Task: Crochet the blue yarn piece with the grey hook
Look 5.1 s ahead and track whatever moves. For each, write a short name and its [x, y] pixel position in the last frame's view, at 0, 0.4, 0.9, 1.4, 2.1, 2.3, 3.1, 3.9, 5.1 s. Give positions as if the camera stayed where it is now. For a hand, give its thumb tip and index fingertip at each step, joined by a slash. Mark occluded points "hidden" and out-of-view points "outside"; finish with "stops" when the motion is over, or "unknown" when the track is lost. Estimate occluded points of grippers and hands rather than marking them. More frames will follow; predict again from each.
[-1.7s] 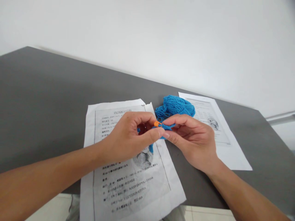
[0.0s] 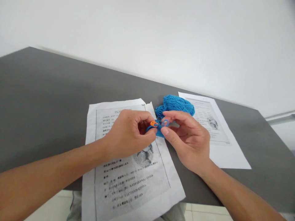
blue crocheted piece with orange stitch marker: [158, 131] [160, 137] [163, 136] [164, 139] [165, 142] [165, 143] [165, 144] [165, 146] [166, 147]
left hand: [154, 130]/[153, 135] [154, 134]/[153, 141] [159, 131]/[157, 137] [158, 133]/[159, 139] [160, 135]/[160, 140] [161, 136]/[161, 141] [162, 137]/[161, 142] [162, 138]/[160, 143] [160, 137]/[158, 145]
right hand: [160, 129]/[164, 115] [161, 127]/[162, 130] [165, 126]/[166, 125] [165, 130]/[165, 132] [164, 132]/[166, 132] [165, 133]/[166, 133] stops

